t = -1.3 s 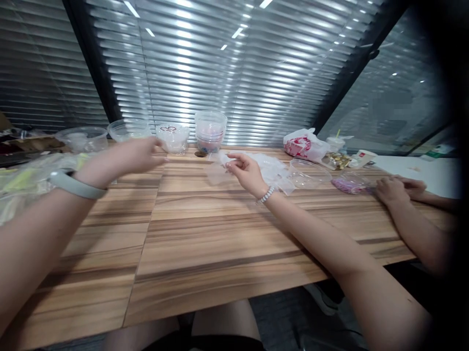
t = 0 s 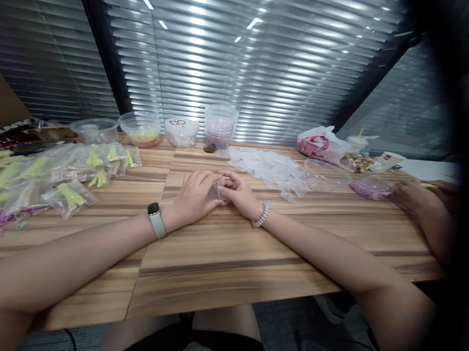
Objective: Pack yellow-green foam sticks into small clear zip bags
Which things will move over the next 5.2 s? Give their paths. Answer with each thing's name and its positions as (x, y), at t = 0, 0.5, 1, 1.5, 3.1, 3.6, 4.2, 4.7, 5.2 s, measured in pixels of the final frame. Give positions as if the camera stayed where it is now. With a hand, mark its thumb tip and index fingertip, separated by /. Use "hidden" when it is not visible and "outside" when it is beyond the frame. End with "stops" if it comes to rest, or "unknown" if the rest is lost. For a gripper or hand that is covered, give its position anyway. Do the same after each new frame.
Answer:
small clear zip bag: (217, 190) (221, 195) (221, 197) (219, 197) (220, 194) (220, 194) (219, 189) (209, 178) (202, 175)
bunch of yellow-green foam sticks: (427, 185) (427, 185) (427, 185) (427, 185) (427, 185) (355, 154) (301, 131) (224, 166) (221, 166)
left hand: (224, 200)/(222, 179) (223, 202)/(227, 187) (222, 198)/(226, 191) (223, 203)/(227, 189) (222, 202)/(223, 182) (223, 202)/(223, 181) (223, 198)/(222, 178) (213, 186)/(211, 167) (207, 183)/(204, 166)

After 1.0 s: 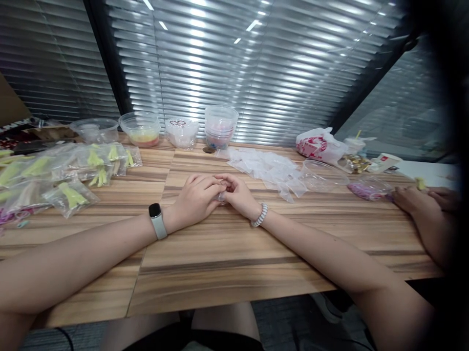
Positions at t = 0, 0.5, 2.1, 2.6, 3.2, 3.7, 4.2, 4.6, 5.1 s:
small clear zip bag: (221, 197) (219, 197) (220, 194) (220, 194) (219, 189) (209, 178) (202, 176) stops
bunch of yellow-green foam sticks: (421, 183) (421, 183) (421, 183) (351, 155) (299, 133) (224, 166) (221, 166) (223, 170) (221, 171)
left hand: (222, 198)/(226, 191) (223, 203)/(227, 189) (222, 201)/(222, 182) (222, 202)/(223, 181) (223, 198)/(222, 178) (213, 186)/(211, 167) (207, 183)/(204, 167) (209, 185)/(206, 167) (210, 188)/(208, 167)

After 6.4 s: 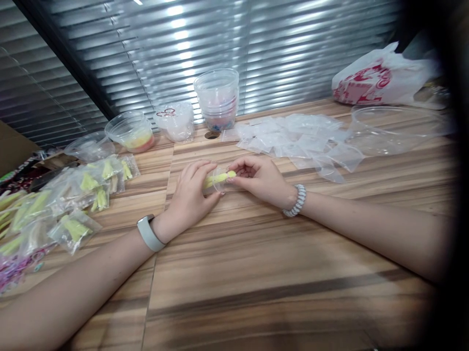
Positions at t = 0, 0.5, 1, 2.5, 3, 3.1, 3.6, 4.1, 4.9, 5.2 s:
small clear zip bag: (214, 181) (216, 182) (216, 184) (223, 187) (226, 186) (226, 187) (234, 192) (237, 196) stops
bunch of yellow-green foam sticks: (221, 177) (219, 180) (218, 182) (223, 187) (229, 186) (229, 186) (234, 192) (237, 197) (231, 196) (230, 200)
left hand: (220, 192)/(218, 166) (224, 193)/(218, 167) (228, 196)/(219, 168) (216, 178)/(212, 162) (231, 194)/(236, 191) (233, 195)/(237, 193) (235, 200)/(243, 199) (237, 199)/(244, 199) (232, 197)/(243, 200) (232, 199)/(242, 203)
right hand: (228, 180)/(228, 172) (229, 180)/(229, 174) (230, 182)/(228, 175) (228, 175)/(225, 170) (232, 170)/(230, 168) (233, 169)/(231, 170) (243, 178)/(237, 177) (256, 190)/(239, 183) (242, 184)/(242, 183) (242, 189)/(241, 189)

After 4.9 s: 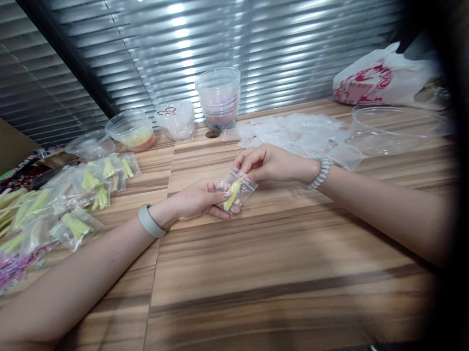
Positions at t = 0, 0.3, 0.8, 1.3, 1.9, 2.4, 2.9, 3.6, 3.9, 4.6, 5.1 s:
small clear zip bag: (235, 192) (235, 195) (231, 195) (222, 186) (223, 183) (233, 170) (231, 167) (226, 167) (227, 167) (228, 169) (230, 173)
bunch of yellow-green foam sticks: (232, 195) (231, 199) (228, 195) (222, 186) (222, 184) (233, 170) (229, 167) (225, 167) (226, 167) (226, 169) (227, 173)
left hand: (233, 196)/(244, 199) (233, 198)/(243, 202) (230, 193)/(240, 196) (221, 182)/(233, 180) (214, 163)/(242, 183) (225, 184)/(228, 180) (221, 177)/(223, 179) (217, 176)/(217, 179) (217, 175)/(217, 180) (217, 175)/(220, 179) (220, 175)/(225, 183)
right hand: (243, 183)/(242, 182) (242, 188)/(242, 188) (238, 182)/(233, 181) (232, 164)/(222, 171) (229, 167)/(239, 180) (240, 153)/(253, 167) (241, 150)/(251, 167) (243, 163)/(239, 158) (244, 161)/(240, 159) (245, 160)/(241, 161) (242, 162)/(240, 165)

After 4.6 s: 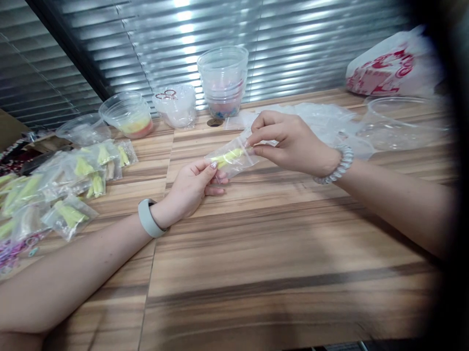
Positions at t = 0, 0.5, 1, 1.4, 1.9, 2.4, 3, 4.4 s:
small clear zip bag: (232, 158) (233, 163) (233, 167) (233, 168) (233, 166) (232, 162) (230, 163) (227, 168)
bunch of yellow-green foam sticks: (229, 158) (230, 163) (230, 167) (229, 167) (230, 166) (230, 163) (229, 164) (223, 169)
right hand: (251, 149)/(246, 150) (247, 151)/(244, 154) (245, 158)/(244, 161) (245, 159)/(246, 163) (245, 156)/(244, 160) (246, 151)/(242, 154) (247, 153)/(244, 152) (247, 163)/(242, 170)

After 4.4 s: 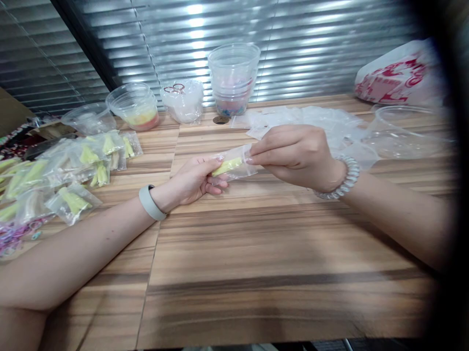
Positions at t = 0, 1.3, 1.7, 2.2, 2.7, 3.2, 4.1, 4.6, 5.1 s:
small clear zip bag: (232, 165) (231, 169) (234, 174) (235, 177) (233, 175) (233, 169) (237, 168) (235, 178) (233, 185)
bunch of yellow-green foam sticks: (228, 166) (230, 171) (234, 177) (235, 177) (233, 175) (233, 170) (236, 169) (234, 180) (235, 188)
left hand: (224, 160)/(231, 164) (228, 161)/(230, 161) (238, 174)/(234, 176) (247, 185)/(246, 180) (244, 180)/(246, 175) (238, 166)/(236, 159) (241, 179)/(241, 175) (233, 162)/(232, 168) (239, 172)/(233, 164)
right hand: (253, 160)/(248, 167) (238, 164)/(237, 168) (238, 167)/(232, 166) (239, 166)/(227, 156) (243, 159)/(230, 153) (241, 162)/(247, 173) (243, 163)/(249, 175) (240, 173)/(251, 181) (238, 181)/(243, 185)

